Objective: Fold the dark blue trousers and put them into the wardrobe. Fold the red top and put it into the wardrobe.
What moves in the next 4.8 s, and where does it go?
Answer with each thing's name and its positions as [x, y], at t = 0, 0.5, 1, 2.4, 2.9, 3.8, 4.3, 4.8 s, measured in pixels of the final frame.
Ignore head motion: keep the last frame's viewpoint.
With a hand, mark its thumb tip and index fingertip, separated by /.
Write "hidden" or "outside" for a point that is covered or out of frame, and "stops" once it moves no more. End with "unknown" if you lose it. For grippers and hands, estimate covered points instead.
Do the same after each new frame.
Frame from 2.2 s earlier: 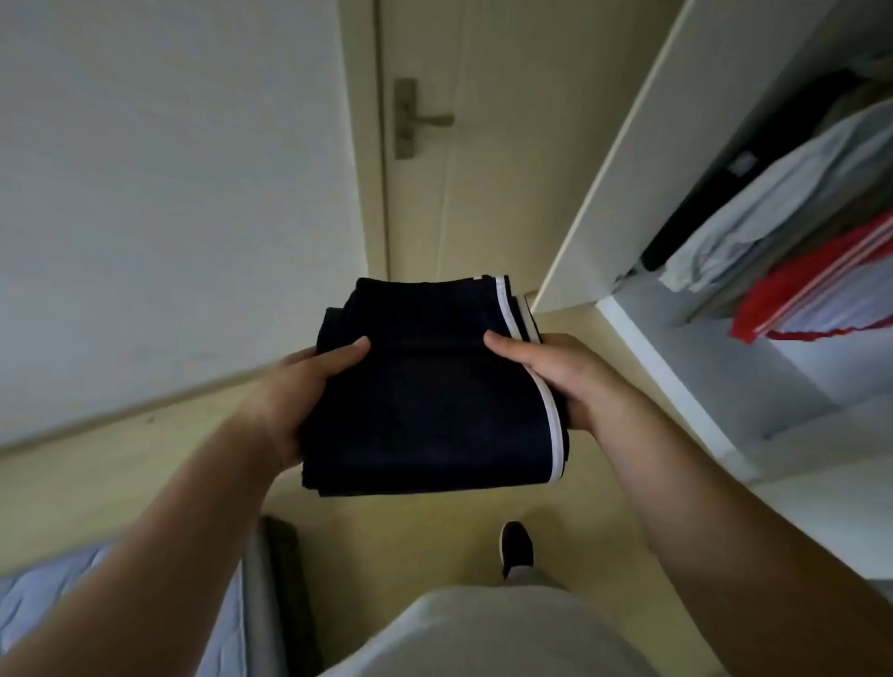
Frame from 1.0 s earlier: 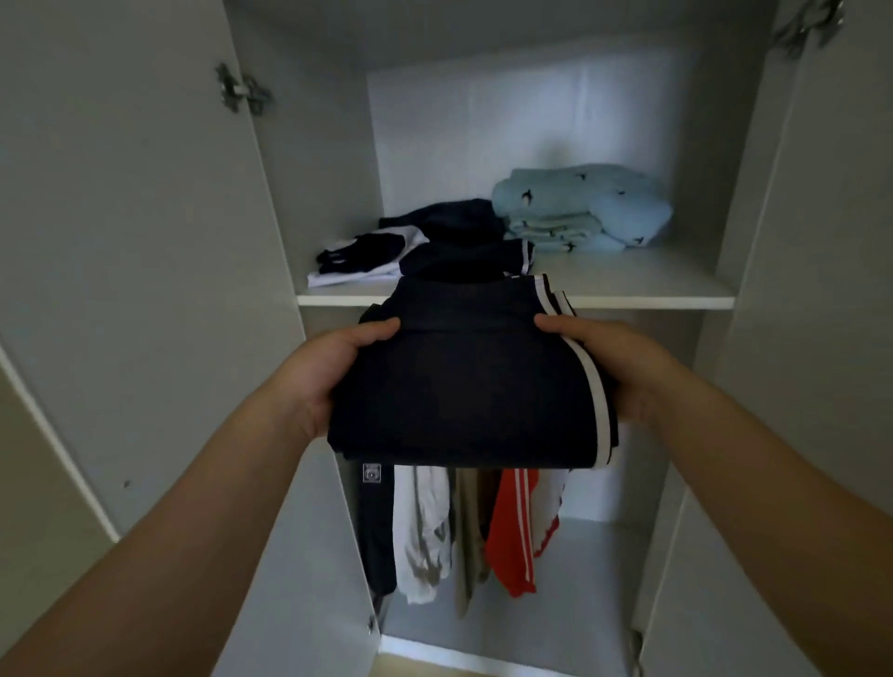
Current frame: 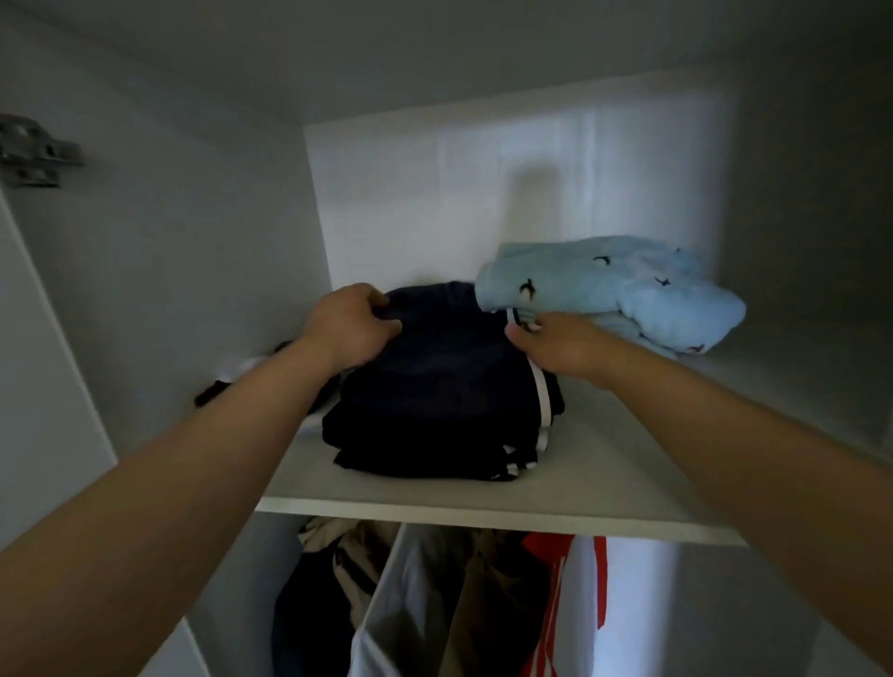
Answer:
dark blue trousers with white stripes: [444, 374] [448, 393] hidden hidden hidden hidden hidden hidden
left hand: [399, 323]/[387, 317] [272, 474]/[280, 467] unknown
right hand: [506, 320]/[516, 338] [303, 421]/[336, 457] unknown

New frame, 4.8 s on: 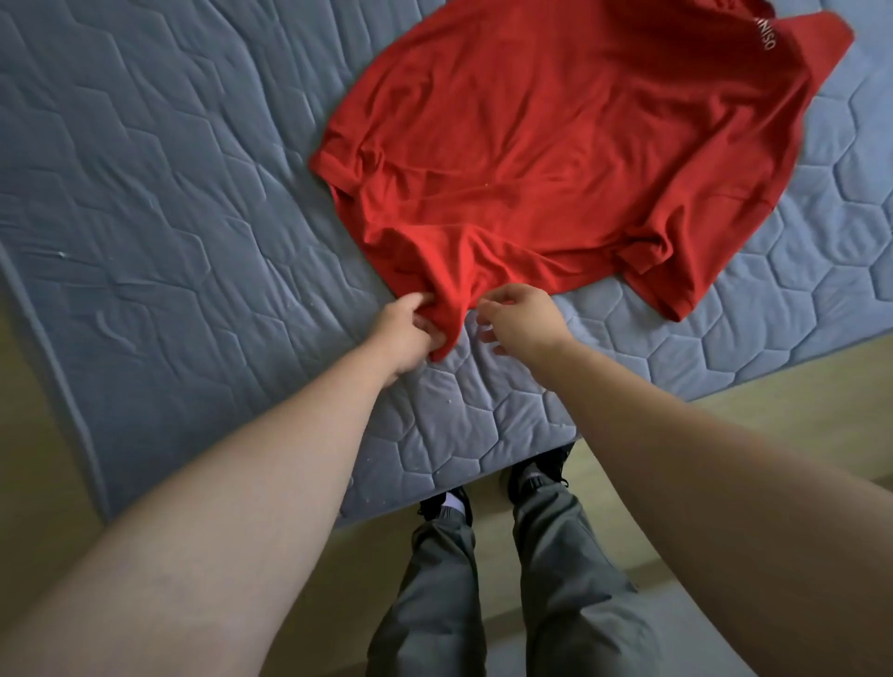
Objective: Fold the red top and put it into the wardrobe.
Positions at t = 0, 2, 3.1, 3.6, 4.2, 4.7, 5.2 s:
red polo top: [572, 147] [196, 434] hidden hidden hidden hidden hidden

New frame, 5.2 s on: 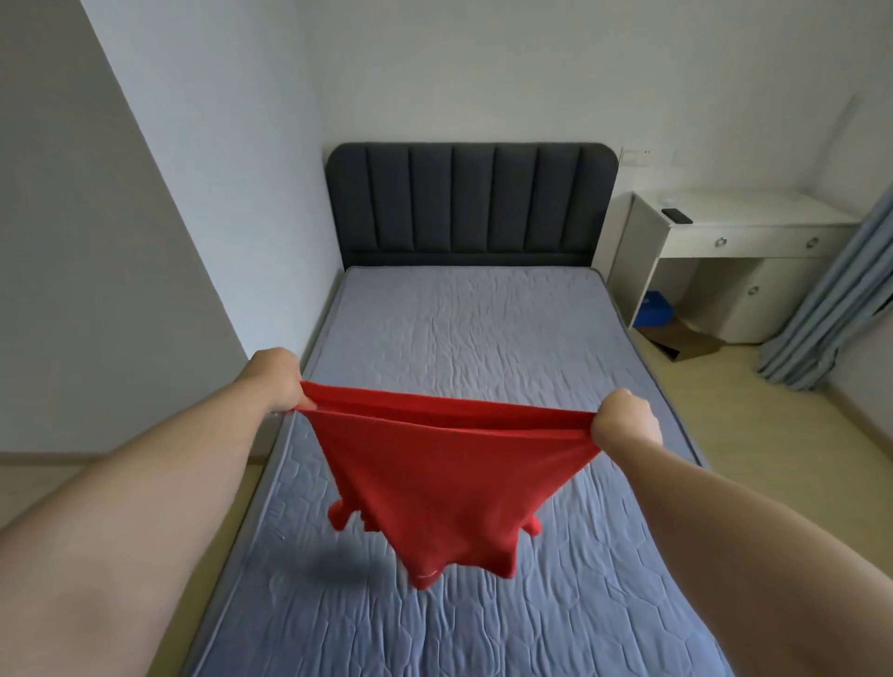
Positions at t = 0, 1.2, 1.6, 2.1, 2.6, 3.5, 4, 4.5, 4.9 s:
red polo top: [446, 475] [414, 363] [404, 425] [410, 560] [411, 633] [419, 642] [445, 629] [444, 627] [447, 622]
left hand: [318, 409]/[292, 408] [279, 322]/[300, 304] [288, 461]/[306, 440] [293, 675]/[330, 645] outside [411, 619]/[414, 611] [463, 527]/[477, 511] [483, 538]/[484, 538] [491, 530]/[502, 537]
right hand: [614, 423]/[610, 420] [554, 311]/[539, 300] [523, 418]/[513, 416] [504, 650]/[498, 651] outside [493, 627]/[499, 622] [501, 546]/[503, 553] [499, 561]/[502, 570] [493, 574]/[495, 573]

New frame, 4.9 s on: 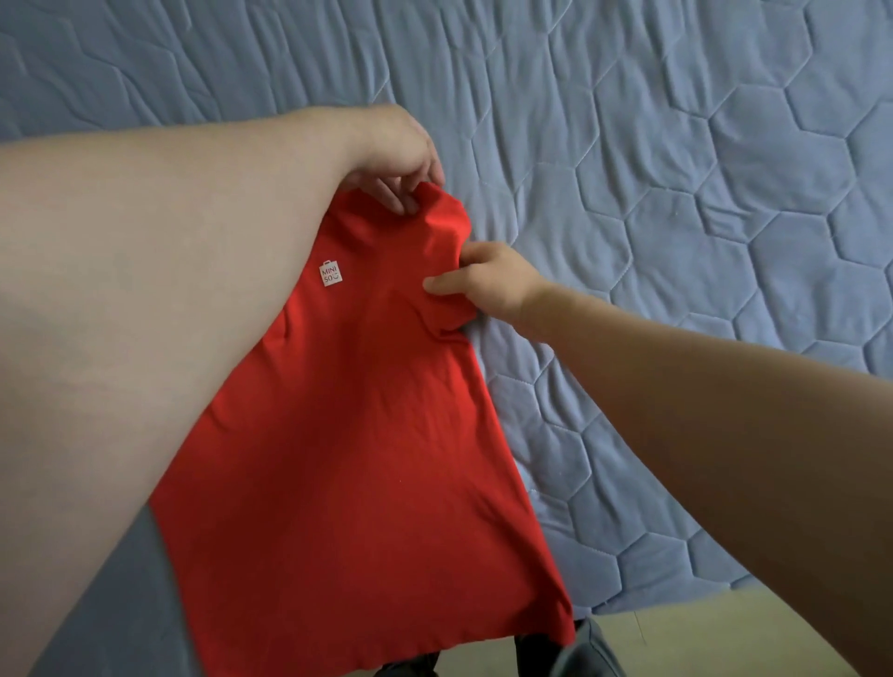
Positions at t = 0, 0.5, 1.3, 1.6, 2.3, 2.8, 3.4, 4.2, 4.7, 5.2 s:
red polo top: [349, 419] [362, 412] [368, 416] [326, 422] [326, 431] [261, 446] [243, 459] [310, 422] [306, 416] [320, 413]
left hand: [398, 187]/[431, 192] [473, 169]/[483, 172] [441, 310]/[386, 208] [335, 270]/[336, 223] [112, 350]/[92, 351] [81, 406]/[76, 406] [114, 410]/[88, 374] [146, 261]/[102, 262] [177, 258]/[188, 211] [150, 264]/[118, 260]
right hand: [426, 291]/[432, 280] [468, 260]/[502, 247] [453, 219]/[462, 200] [352, 331]/[340, 279] [196, 370]/[182, 327] [125, 432]/[116, 331] [160, 380]/[147, 307] [296, 217]/[328, 168] [250, 228]/[221, 186] [333, 194]/[349, 166]

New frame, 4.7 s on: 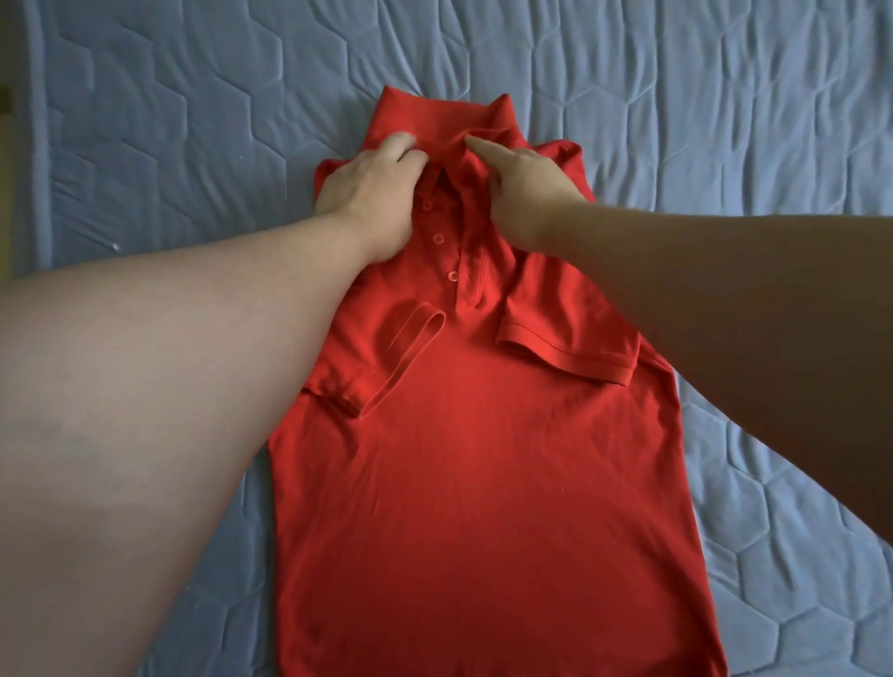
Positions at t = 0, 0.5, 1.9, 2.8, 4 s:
red polo top: [477, 398] [478, 398] [488, 550] [612, 569] [499, 507]
left hand: [396, 194]/[421, 151] [345, 192]/[309, 178] [329, 675]/outside [678, 419]/[645, 417] [427, 482]/[385, 495]
right hand: [495, 186]/[473, 136] [576, 179]/[595, 157] [643, 669]/[646, 642] [657, 585]/[677, 595] [510, 638]/[503, 556]

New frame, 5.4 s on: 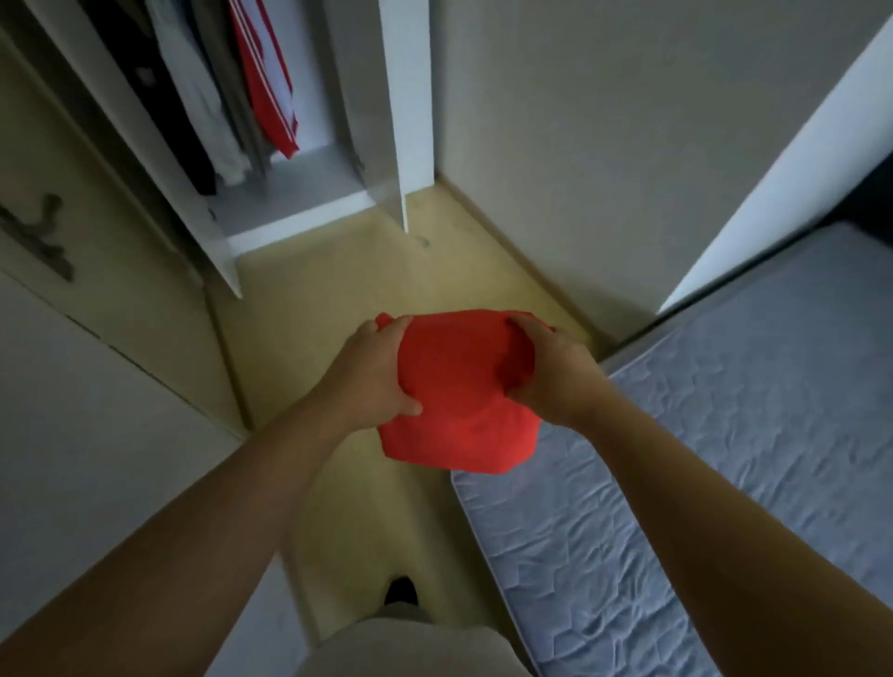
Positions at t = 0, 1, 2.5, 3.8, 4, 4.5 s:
red polo top: [460, 391] outside outside outside stops
left hand: [426, 412]/[413, 316] outside outside outside outside outside
right hand: [505, 382]/[509, 316] outside outside outside outside outside

